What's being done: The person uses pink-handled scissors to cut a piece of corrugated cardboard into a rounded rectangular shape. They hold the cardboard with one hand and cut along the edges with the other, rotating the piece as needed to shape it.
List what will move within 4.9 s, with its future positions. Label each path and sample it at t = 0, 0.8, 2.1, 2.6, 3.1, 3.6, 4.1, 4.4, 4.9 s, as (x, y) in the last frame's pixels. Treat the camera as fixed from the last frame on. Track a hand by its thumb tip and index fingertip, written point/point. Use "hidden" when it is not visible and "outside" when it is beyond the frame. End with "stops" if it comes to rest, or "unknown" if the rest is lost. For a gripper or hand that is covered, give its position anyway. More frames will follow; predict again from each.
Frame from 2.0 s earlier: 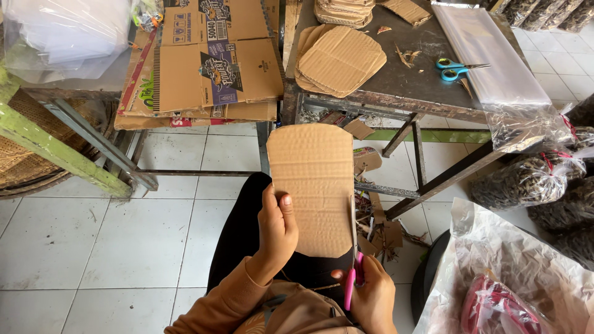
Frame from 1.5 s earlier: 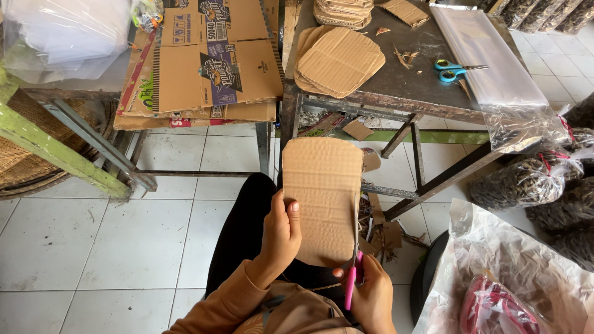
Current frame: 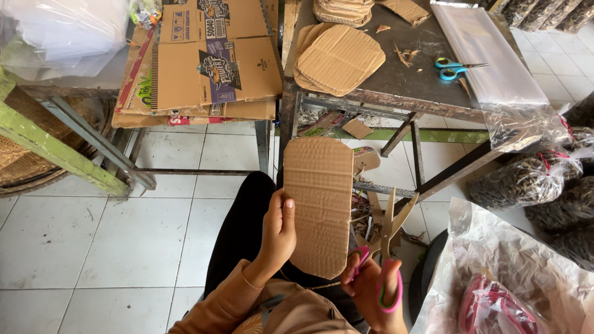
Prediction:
rounded corrugated cardboard piece: (317, 207) (318, 184) (304, 177) (322, 191) (332, 201) (335, 214) (336, 224) (338, 232) (346, 242)
pink-handled scissors: (384, 247) (372, 266) (349, 267) (352, 271) (355, 269) (357, 268) (359, 265) (363, 266) (378, 262)
left hand: (292, 201)/(296, 195) (296, 202)/(288, 214) (278, 180)/(277, 168) (299, 191)/(291, 177) (308, 199)/(300, 186) (313, 211)/(303, 198) (317, 221)/(305, 212) (318, 227)/(305, 208) (329, 247)/(317, 231)
right hand: (405, 263)/(354, 266) (365, 298)/(348, 268) (327, 280)/(347, 270) (334, 282)/(344, 265) (342, 284)/(341, 264) (343, 278)/(339, 260) (346, 280)/(343, 258) (353, 281)/(354, 256) (383, 269)/(363, 254)

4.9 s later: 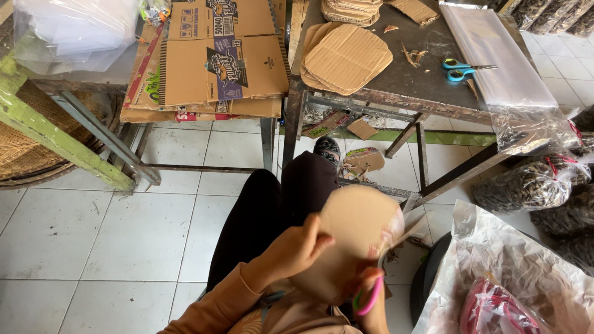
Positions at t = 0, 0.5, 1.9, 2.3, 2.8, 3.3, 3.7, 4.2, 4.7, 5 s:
rounded corrugated cardboard piece: (349, 241) (324, 215) (336, 233) (342, 242) (321, 218) (341, 215) (335, 251) (305, 169) (342, 180) (350, 184)
pink-handled scissors: (381, 262) (388, 256) (369, 249) (379, 246) (404, 247) (409, 250) (410, 260) (475, 232) (419, 249) (390, 258)
left hand: (332, 246)/(320, 230) (302, 207)/(297, 195) (319, 232)/(307, 219) (324, 237)/(314, 227) (324, 245)/(324, 245) (307, 227)/(323, 205) (288, 224)/(290, 223) (250, 198)/(262, 192) (297, 224)/(301, 210) (319, 235)/(310, 248)
right hand: (385, 269)/(366, 253) (385, 278)/(360, 265) (355, 262)/(349, 264) (366, 257)/(358, 262) (393, 269)/(370, 250) (375, 261)/(374, 247) (379, 280)/(381, 272) (499, 257)/(443, 251) (419, 269)/(386, 256) (378, 286)/(355, 256)

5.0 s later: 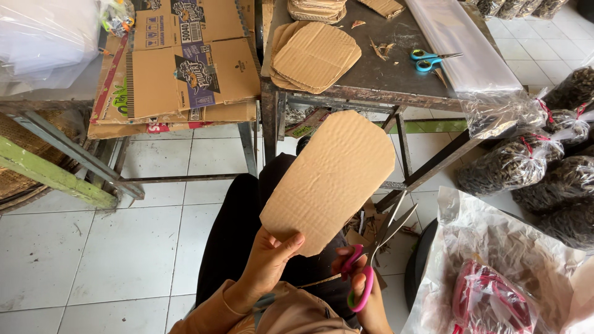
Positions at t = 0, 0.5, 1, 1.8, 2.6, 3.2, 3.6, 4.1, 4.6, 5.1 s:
rounded corrugated cardboard piece: (328, 182) (331, 189) (332, 192) (323, 185) (304, 171) (296, 171) (298, 171) (318, 175) (339, 189) (365, 220)
pink-handled scissors: (373, 251) (339, 269) (337, 270) (360, 257) (333, 258) (333, 255) (339, 252) (354, 254) (432, 249) (418, 247)
left hand: (301, 235)/(293, 249) (301, 242)/(296, 254) (304, 244)/(296, 259) (312, 249)/(314, 247) (311, 236)/(316, 232) (309, 234)/(317, 230) (310, 235)/(316, 230) (314, 241)/(321, 237) (322, 251)/(326, 244) (330, 271)/(335, 262)
right hand: (362, 280)/(341, 252) (329, 294)/(318, 266) (318, 292)/(317, 269) (337, 277)/(335, 259) (325, 286)/(313, 261) (324, 280)/(319, 274) (329, 273)/(323, 275) (352, 272)/(342, 247) (439, 280)/(381, 235) (379, 249)/(382, 239)

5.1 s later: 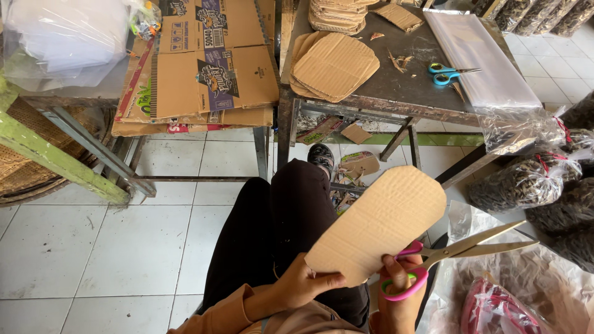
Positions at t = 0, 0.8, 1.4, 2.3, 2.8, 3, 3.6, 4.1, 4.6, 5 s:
rounded corrugated cardboard piece: (377, 227) (343, 255) (233, 189) (267, 195) (313, 228) (312, 242) (326, 247) (333, 244) (330, 231) (289, 189)
pink-handled scissors: (431, 257) (402, 265) (385, 278) (413, 263) (371, 263) (365, 258) (356, 278) (361, 266) (409, 250) (365, 258)
left hand: (340, 276)/(345, 267) (318, 238)/(318, 253) (211, 207)/(223, 189) (241, 209)/(255, 199) (286, 219)/(296, 231) (291, 222)/(308, 229) (301, 232)/(304, 242) (306, 234)/(305, 242) (302, 228)/(300, 229) (289, 220)/(277, 197)
right hand: (390, 257)/(393, 247) (368, 281)/(363, 264) (378, 296)/(353, 284) (403, 264)/(387, 271) (360, 280)/(339, 269) (365, 270)/(337, 262) (332, 291)/(342, 270) (347, 276)/(344, 278) (390, 259)/(378, 250) (352, 289)/(337, 259)

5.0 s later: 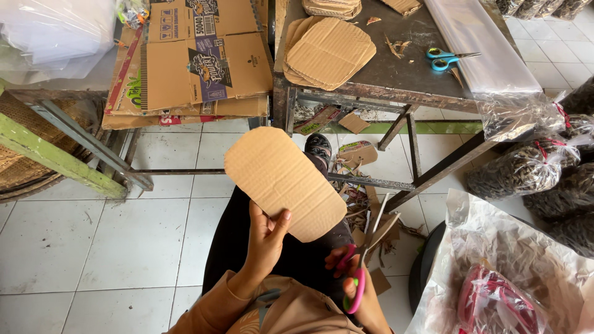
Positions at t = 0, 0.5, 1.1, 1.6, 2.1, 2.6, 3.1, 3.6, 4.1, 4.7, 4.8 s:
rounded corrugated cardboard piece: (285, 184) (324, 225) (298, 210) (282, 191) (281, 194) (281, 196) (293, 200) (292, 196) (310, 204) (353, 207) (352, 207)
pink-handled scissors: (363, 252) (420, 242) (388, 235) (354, 238) (344, 241) (346, 238) (356, 242) (367, 246) (375, 259) (401, 283) (398, 283)
left hand: (285, 215)/(273, 192) (301, 231)/(300, 221) (334, 245)/(338, 233) (315, 220)/(317, 217) (314, 222)/(317, 222) (317, 223)/(315, 238) (327, 238)/(327, 239) (318, 232)/(315, 242) (331, 247)/(328, 245) (367, 255)/(362, 247) (365, 255)/(359, 249)
right hand: (350, 283)/(335, 253) (377, 245)/(384, 232) (357, 235)/(362, 233) (342, 263)/(335, 236) (327, 267)/(328, 252) (331, 258)/(333, 260) (346, 260)/(341, 262) (355, 260)/(352, 246) (363, 283)/(358, 273) (386, 294)/(380, 293) (384, 294)/(378, 294)

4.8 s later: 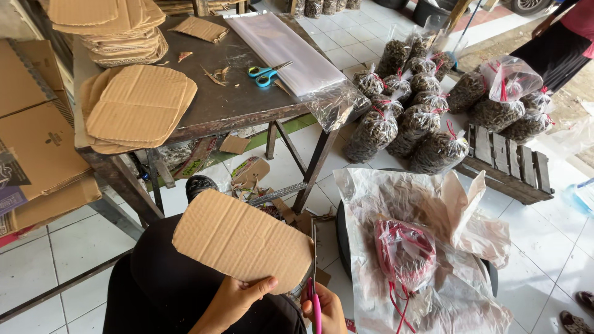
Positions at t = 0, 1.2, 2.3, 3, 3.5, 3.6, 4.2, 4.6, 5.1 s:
rounded corrugated cardboard piece: (242, 241) (233, 248) (233, 250) (230, 251) (227, 248) (225, 251) (230, 250) (227, 251) (225, 253)
pink-handled scissors: (314, 283) (307, 281) (307, 281) (315, 273) (311, 277) (308, 277) (307, 281) (304, 282) (422, 233)
left hand: (273, 280)/(268, 275) (275, 295)/(275, 290) (274, 296)/(274, 281) (272, 296)/(269, 278) (269, 292)/(266, 284) (269, 293)/(266, 280) (270, 295)/(260, 263) (269, 294)/(261, 268) (269, 294)/(263, 270)
right hand: (305, 303)/(305, 303) (298, 307)/(302, 304) (305, 308)/(289, 291) (312, 295)/(295, 278) (303, 300)/(292, 278) (300, 301)/(290, 280) (300, 306)/(289, 281) (300, 307)/(289, 282) (429, 266)/(371, 250)

